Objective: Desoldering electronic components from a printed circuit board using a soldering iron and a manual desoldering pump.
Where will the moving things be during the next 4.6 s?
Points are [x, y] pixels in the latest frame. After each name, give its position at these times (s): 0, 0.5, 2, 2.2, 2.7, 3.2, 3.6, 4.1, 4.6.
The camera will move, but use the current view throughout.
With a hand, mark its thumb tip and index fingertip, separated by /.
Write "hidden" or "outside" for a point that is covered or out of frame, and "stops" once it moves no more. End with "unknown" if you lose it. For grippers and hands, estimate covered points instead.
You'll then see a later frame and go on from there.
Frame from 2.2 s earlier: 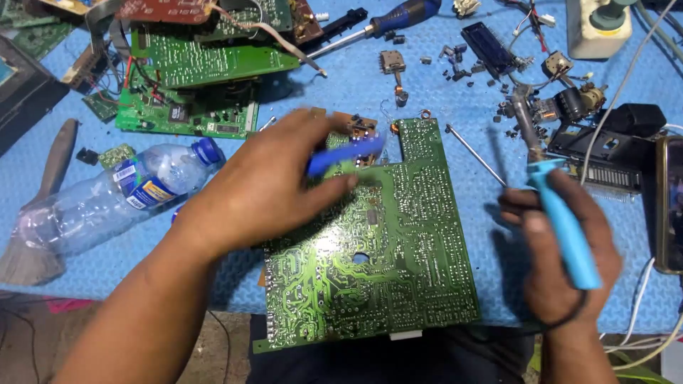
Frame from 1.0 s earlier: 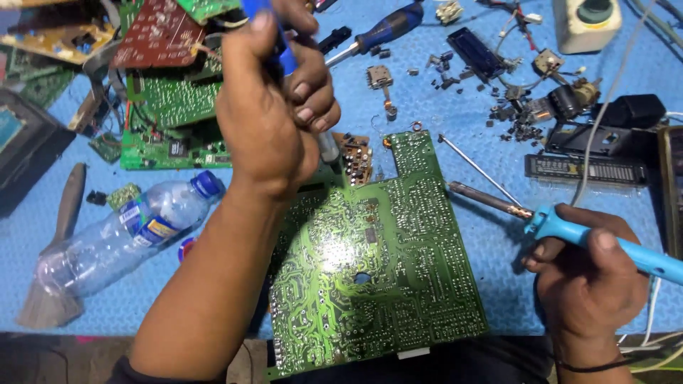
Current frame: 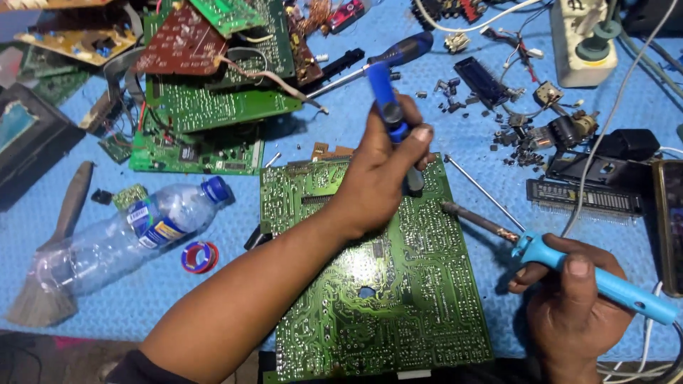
blue desoldering pump: [399, 133] [409, 142] [411, 148] [409, 146] [412, 136] [403, 125] [412, 125] [429, 133] [439, 148]
left hand: [425, 134]/[417, 119] [435, 156]/[433, 144] [435, 160]/[430, 145] [432, 155]/[430, 142] [439, 143]/[435, 132] [428, 123]/[428, 120] [440, 126]/[435, 122] [456, 138]/[449, 132] [467, 153]/[458, 147]
right hand: [576, 258]/[551, 244] [577, 253]/[557, 241] [563, 255]/[541, 244] stops

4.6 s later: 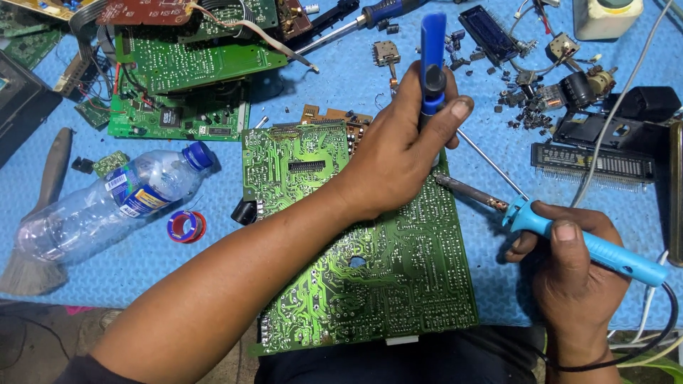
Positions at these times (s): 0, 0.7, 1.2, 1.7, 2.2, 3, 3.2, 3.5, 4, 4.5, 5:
blue desoldering pump: [432, 103] [358, 46] [364, 55] [384, 82] [389, 85] [391, 83] [391, 82] [391, 82] [393, 82] [385, 76] [414, 79]
light blue soldering iron: [539, 224] [556, 222] [547, 219] [542, 223] [540, 225] [547, 213] [547, 211] [547, 213] [541, 223] stops
left hand: [462, 107]/[454, 102] outside/[374, 60] [402, 49]/[390, 21] [411, 83]/[404, 70] [416, 87]/[409, 74] [419, 89]/[409, 77] [417, 89]/[410, 76] [418, 87]/[409, 75] [420, 89]/[411, 75] [415, 78]/[407, 61] [444, 71]/[444, 62]
right hand: [560, 221]/[539, 211] [585, 218]/[557, 208] [570, 215]/[546, 205] [561, 218]/[540, 207] [559, 222]/[538, 212] [563, 211]/[548, 200] [566, 208]/[548, 199] [567, 211]/[548, 202] [557, 228]/[545, 216] stops

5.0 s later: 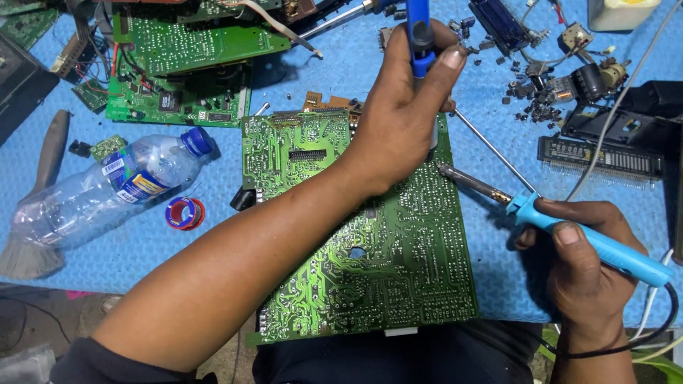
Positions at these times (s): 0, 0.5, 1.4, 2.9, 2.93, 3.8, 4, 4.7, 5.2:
blue desoldering pump: [423, 64] [430, 77] [368, 49] [400, 67] [400, 67] [402, 66] stops
light blue soldering iron: [544, 220] [545, 219] [558, 214] stops
left hand: [455, 57]/[454, 47] [461, 73]/[455, 66] [362, 1]/[389, 27] [429, 65]/[420, 59] [430, 65]/[421, 59] [432, 61]/[426, 59] stops
right hand: [558, 224]/[546, 211] [557, 222]/[546, 209] [580, 214]/[558, 200] [570, 210]/[551, 200] [570, 210]/[551, 200] [575, 209]/[553, 199] [582, 209]/[557, 199] [578, 205]/[554, 194] [578, 204]/[554, 197]

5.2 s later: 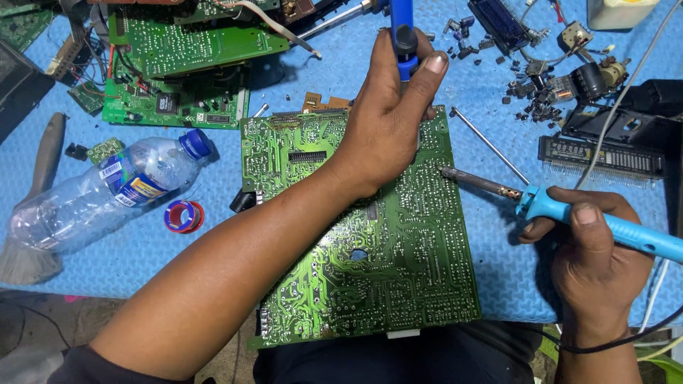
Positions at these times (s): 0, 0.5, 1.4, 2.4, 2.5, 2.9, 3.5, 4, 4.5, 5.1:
blue desoldering pump: [408, 67] [407, 67] [409, 67] [405, 59] [413, 66] [426, 78] [469, 117] [371, 46] [394, 78] [401, 80]
left hand: [437, 64]/[432, 60] [437, 64]/[432, 61] [436, 64]/[434, 61] [437, 55]/[434, 36] [443, 61]/[442, 43] [455, 75]/[451, 60] [494, 126]/[498, 106] outside/[387, 42] [424, 70]/[420, 70] [430, 74]/[426, 73]

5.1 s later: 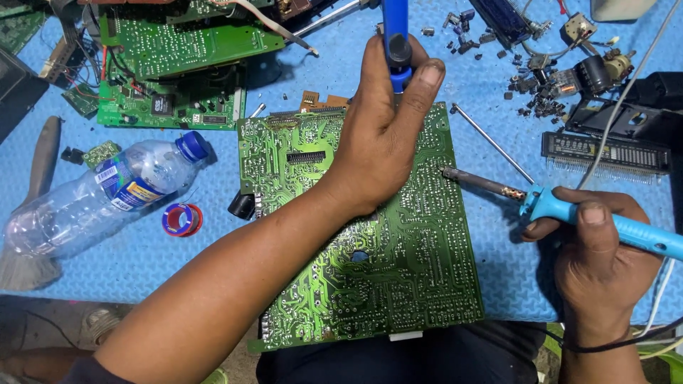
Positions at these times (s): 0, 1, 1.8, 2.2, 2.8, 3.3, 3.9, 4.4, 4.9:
blue desoldering pump: [399, 78] [412, 76] [430, 71] [453, 94] [401, 45] [347, 58] [384, 80] [386, 80] [403, 71]
light blue soldering iron: [561, 210] [559, 215] [558, 214] [556, 213] [585, 213] [567, 211] [562, 212] stops
left hand: [429, 71]/[425, 71] [442, 72]/[438, 69] [462, 67]/[458, 52] [487, 96]/[478, 88] outside/[425, 53] [335, 18]/[364, 39] [415, 85]/[410, 74] [420, 88]/[412, 76] [442, 64]/[435, 59]
right hand: [585, 201]/[558, 195] [579, 208]/[559, 202] [580, 208]/[559, 201] [577, 210]/[558, 205] [618, 204]/[585, 198] [596, 202]/[567, 196] [587, 203]/[561, 197] [579, 209]/[559, 202] [581, 208]/[560, 201]

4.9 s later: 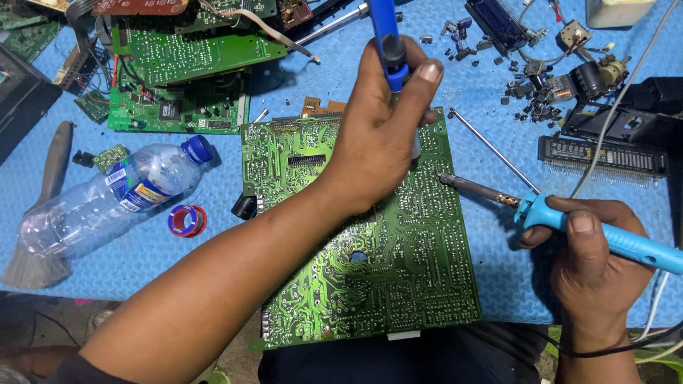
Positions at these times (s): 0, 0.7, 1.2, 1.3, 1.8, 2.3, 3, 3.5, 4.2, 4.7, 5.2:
blue desoldering pump: [397, 78] [431, 93] [456, 109] [450, 102] [363, 85] [375, 97] [375, 99] [376, 98] [380, 99] stops
light blue soldering iron: [554, 218] [554, 218] [556, 218] [565, 219] [575, 211] [566, 209] [563, 212] [560, 210] stops
left hand: [434, 72]/[427, 67] [465, 90]/[458, 85] [486, 115]/[489, 110] [482, 107]/[488, 86] [400, 93]/[395, 67] [405, 106]/[403, 84] [403, 105]/[400, 85] [405, 106]/[402, 84] [408, 106]/[405, 86] stops
right hand: [575, 211]/[556, 204] [573, 213]/[552, 205] [571, 211]/[552, 204] [591, 209]/[565, 205] [605, 203]/[577, 196] [592, 202]/[564, 198] [587, 205]/[561, 202] [580, 203]/[559, 198] [583, 200]/[557, 195] [585, 202]/[560, 195] [589, 194]/[561, 191]

